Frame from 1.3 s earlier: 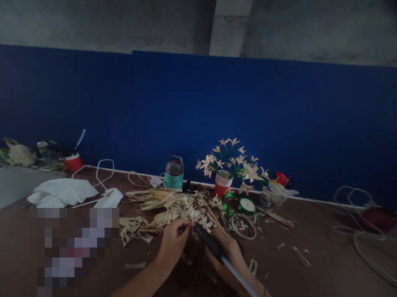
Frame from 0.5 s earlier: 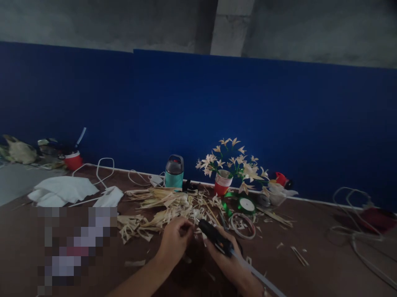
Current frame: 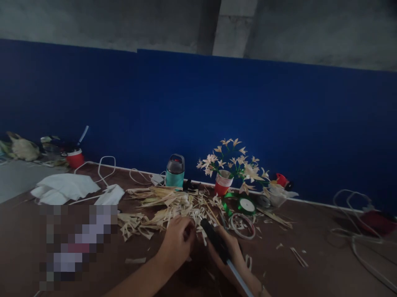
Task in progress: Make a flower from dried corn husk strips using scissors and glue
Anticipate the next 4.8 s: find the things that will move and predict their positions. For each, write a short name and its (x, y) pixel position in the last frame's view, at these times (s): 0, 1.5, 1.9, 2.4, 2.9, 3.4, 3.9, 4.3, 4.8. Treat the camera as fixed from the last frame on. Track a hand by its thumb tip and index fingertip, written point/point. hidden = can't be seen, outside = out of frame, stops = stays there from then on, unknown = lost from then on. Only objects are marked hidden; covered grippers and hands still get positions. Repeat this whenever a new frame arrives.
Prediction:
black hot glue gun: (216, 241) (208, 242) (208, 243) (208, 250) (231, 233) (245, 245) (242, 252) stops
small corn husk flower: hidden (196, 229) (196, 228) (193, 224) (190, 217) (187, 210) (186, 213) (188, 216) (189, 216)
left hand: (192, 229)/(194, 235) (194, 230)/(197, 234) (193, 229)/(197, 232) (193, 221)/(194, 226) (198, 238)/(200, 242) (185, 214)/(186, 217) (184, 216)/(186, 218) (186, 219)/(188, 223) (185, 219)/(188, 222)
right hand: (209, 243)/(212, 243) (209, 244)/(210, 243) (211, 245)/(212, 245) (211, 248)/(213, 250) (220, 243)/(218, 242) (250, 249)/(242, 239) (193, 250)/(192, 249) (194, 254)/(189, 245) (192, 253)/(188, 251)

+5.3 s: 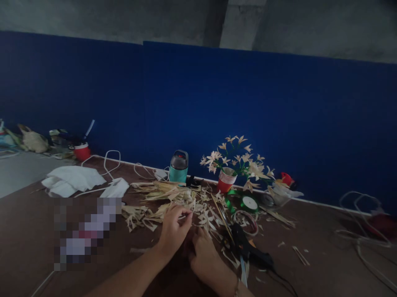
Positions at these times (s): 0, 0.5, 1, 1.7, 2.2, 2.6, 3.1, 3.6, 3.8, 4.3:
small corn husk flower: (192, 211) (191, 212) hidden hidden hidden hidden (194, 216) (190, 209) (181, 204) (183, 203)
corn husk petal: hidden hidden (206, 216) (205, 216) (205, 217) (215, 200) (206, 210) (206, 211) (206, 210) (213, 207)
left hand: (189, 214)/(191, 217) (189, 215)/(191, 218) (196, 223)/(197, 225) (197, 222)/(196, 230) (197, 225)/(198, 229) (193, 218)/(194, 222) (193, 219)/(194, 221) (191, 212)/(187, 209) (181, 204)/(176, 212) (180, 207)/(179, 206)
right hand: (193, 253)/(185, 239) (199, 242)/(193, 243) (210, 218)/(206, 221) (209, 218)/(207, 223) (209, 219)/(206, 222) (216, 203)/(214, 204) (208, 213)/(205, 213) (210, 212)/(207, 213) (212, 212)/(208, 212) (215, 210)/(212, 211)

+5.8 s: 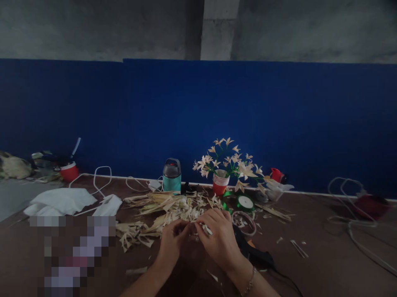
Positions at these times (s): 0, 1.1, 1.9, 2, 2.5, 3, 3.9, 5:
left hand: (193, 224)/(193, 231) (194, 229)/(196, 234) (193, 230)/(194, 237) (193, 230)/(194, 237) (192, 231)/(196, 234) (192, 231)/(195, 232) (190, 226)/(192, 219) (188, 226)/(190, 228)
right hand: (198, 222)/(197, 226) (197, 227)/(196, 229) (198, 231)/(193, 229) (198, 229)/(195, 230) (198, 228)/(197, 231) (199, 226)/(198, 229) (200, 226)/(201, 233) (199, 227)/(197, 220)

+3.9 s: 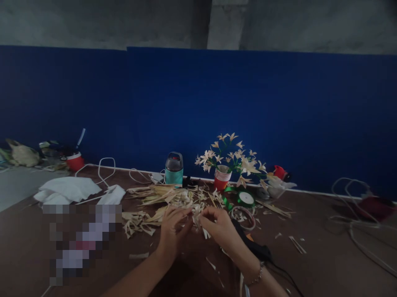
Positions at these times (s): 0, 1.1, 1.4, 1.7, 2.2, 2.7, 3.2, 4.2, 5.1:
small corn husk flower: (195, 216) (192, 217) (190, 218) (187, 221) (194, 217) (192, 217) (197, 216) (198, 224) (197, 224)
left hand: (191, 218)/(193, 211) (189, 218)/(191, 220) (192, 223)/(194, 224) (190, 222)/(193, 228) (196, 222)/(194, 231) (189, 216)/(189, 217) (195, 220)/(196, 221) (197, 226)/(196, 229) (197, 223)/(194, 227)
right hand: (201, 218)/(201, 225) (200, 219)/(198, 212) (196, 221)/(193, 222) (191, 230)/(188, 231) (200, 213)/(200, 217) (199, 213)/(204, 224) (201, 209)/(196, 209) (202, 220)/(204, 222) (200, 223)/(200, 224)

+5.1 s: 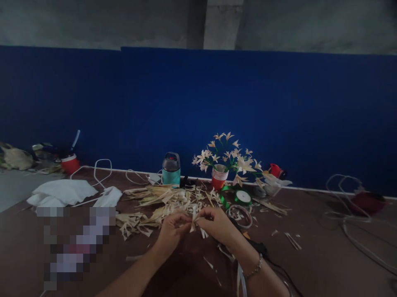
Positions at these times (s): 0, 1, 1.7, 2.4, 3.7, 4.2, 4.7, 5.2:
small corn husk flower: (194, 224) (196, 227) (196, 224) (197, 225) (190, 219) (191, 220) (193, 222) (185, 218)
left hand: (194, 223)/(192, 226) (196, 233)/(193, 233) (197, 230)/(192, 229) (197, 231)/(194, 232) (188, 218)/(190, 222) (192, 221)/(194, 227) (191, 221)/(194, 224) (185, 216)/(188, 216)

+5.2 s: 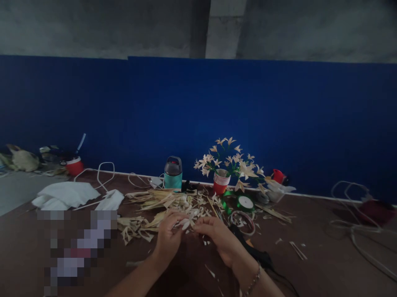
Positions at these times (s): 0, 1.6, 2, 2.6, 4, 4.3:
black hot glue gun: (246, 247) (240, 244) (240, 233) (206, 238) stops
small corn husk flower: (187, 224) (187, 212) (188, 213) (190, 220) stops
right hand: (193, 228)/(196, 234) (254, 253)/(241, 232) (253, 247)/(241, 229) (209, 244)/(208, 243) (212, 246)/(211, 247) (213, 248)/(211, 247)

